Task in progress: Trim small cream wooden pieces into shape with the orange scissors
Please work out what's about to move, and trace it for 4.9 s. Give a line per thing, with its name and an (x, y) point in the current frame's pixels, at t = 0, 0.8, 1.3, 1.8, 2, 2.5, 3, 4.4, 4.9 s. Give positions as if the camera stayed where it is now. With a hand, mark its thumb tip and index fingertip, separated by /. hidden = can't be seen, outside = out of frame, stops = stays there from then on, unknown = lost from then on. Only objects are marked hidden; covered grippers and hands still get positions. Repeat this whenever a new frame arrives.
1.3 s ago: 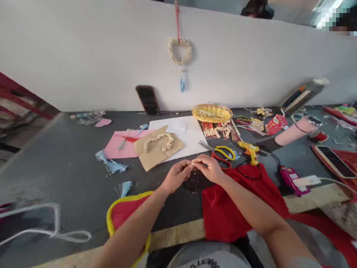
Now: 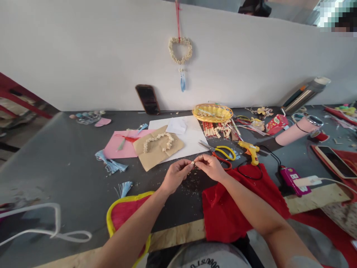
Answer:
orange and yellow handled scissors: (215, 151) (215, 151) (215, 151) (215, 151) (215, 151) (215, 151) (215, 151) (214, 152) (220, 144)
small cream wooden piece: (192, 162) (192, 164) (193, 164) (193, 165) (193, 165) (191, 162) (184, 156) stops
left hand: (194, 164)/(193, 167) (194, 166)/(193, 169) (195, 166)/(193, 169) (194, 166)/(193, 170) (194, 166)/(193, 170) (193, 164)/(192, 168) (184, 157)/(185, 160) (188, 160)/(189, 162) (187, 159)/(187, 161)
right hand: (195, 163)/(194, 163) (195, 164)/(191, 165) (195, 164)/(192, 165) (194, 165)/(192, 164) (195, 165)/(192, 165) (199, 160)/(195, 160) (202, 160)/(198, 160) (221, 158)/(219, 151) (223, 150)/(226, 141)

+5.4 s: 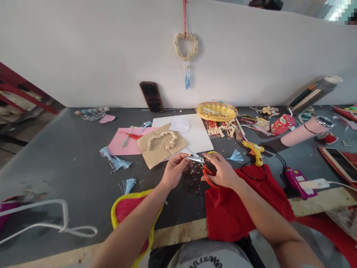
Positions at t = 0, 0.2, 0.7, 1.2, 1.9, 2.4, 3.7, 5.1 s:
small cream wooden piece: (188, 158) (189, 159) (189, 161) (189, 163) (189, 166) (191, 163) (191, 168) (193, 167)
left hand: (190, 158)/(190, 159) (192, 160)/(191, 160) (192, 161)/(192, 160) (192, 163)/(192, 163) (194, 167)/(191, 169) (193, 163)/(193, 164) (197, 167)/(192, 168) (196, 166)/(192, 166)

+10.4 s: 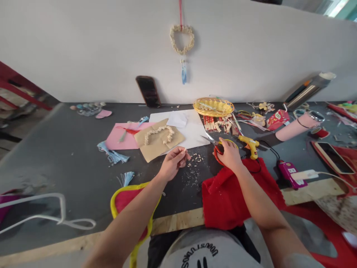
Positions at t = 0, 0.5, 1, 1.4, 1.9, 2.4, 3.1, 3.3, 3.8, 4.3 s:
small cream wooden piece: (185, 150) (185, 150) (184, 150) (183, 149) (184, 148) (187, 148) (195, 158) stops
left hand: (186, 152)/(186, 154) (186, 151)/(186, 153) (185, 150)/(185, 152) (185, 150)/(184, 152) (185, 149)/(185, 152) (188, 149)/(188, 151) (197, 158)/(196, 158) (197, 158)/(195, 160) stops
right hand: (216, 151)/(219, 138) (209, 152)/(205, 149) (196, 159)/(197, 158) (204, 153)/(201, 154) (208, 152)/(202, 152) (201, 155)/(200, 154) (198, 156)/(197, 155) (198, 157)/(197, 155) (197, 159)/(196, 159) (208, 150)/(204, 144)

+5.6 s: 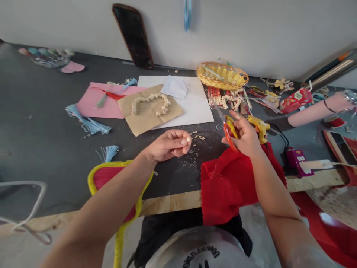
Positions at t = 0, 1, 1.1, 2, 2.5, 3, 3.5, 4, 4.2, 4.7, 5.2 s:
orange and yellow handled scissors: (228, 128) (209, 151) (209, 151) (208, 150) (214, 138) (209, 141) stops
small cream wooden piece: (189, 139) (187, 148) (186, 148) (185, 150) (188, 136) (189, 128) stops
left hand: (188, 142)/(188, 145) (184, 151)/(186, 152) (183, 152)/(187, 152) (185, 150)/(187, 154) (188, 138)/(188, 141) (190, 131)/(190, 131) (190, 131)/(189, 133) stops
right hand: (221, 139)/(229, 112) (209, 161)/(199, 143) (209, 160)/(199, 143) (208, 159)/(200, 141) (208, 153)/(209, 127) (205, 156)/(204, 135) (205, 155)/(203, 137) (204, 154)/(203, 134) stops

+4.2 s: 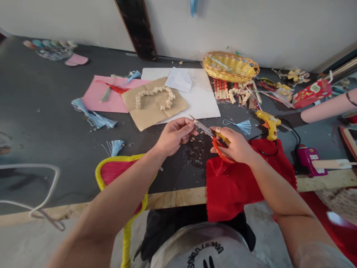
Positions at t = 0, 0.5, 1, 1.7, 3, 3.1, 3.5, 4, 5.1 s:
small cream wooden piece: (195, 122) (195, 122) (195, 122) (191, 119) (198, 128) (199, 128) (198, 127) (199, 133) (198, 135)
left hand: (196, 125)/(192, 129) (197, 124)/(192, 130) (197, 125)/(192, 129) (195, 120)/(193, 124) (200, 129)/(199, 132) (200, 129)/(199, 132) (199, 128)/(199, 130) (202, 134)/(199, 136) (201, 136)/(197, 137)
right hand: (210, 151)/(209, 130) (210, 150)/(209, 129) (210, 150)/(209, 128) (213, 146)/(214, 124) (207, 151)/(207, 130) stops

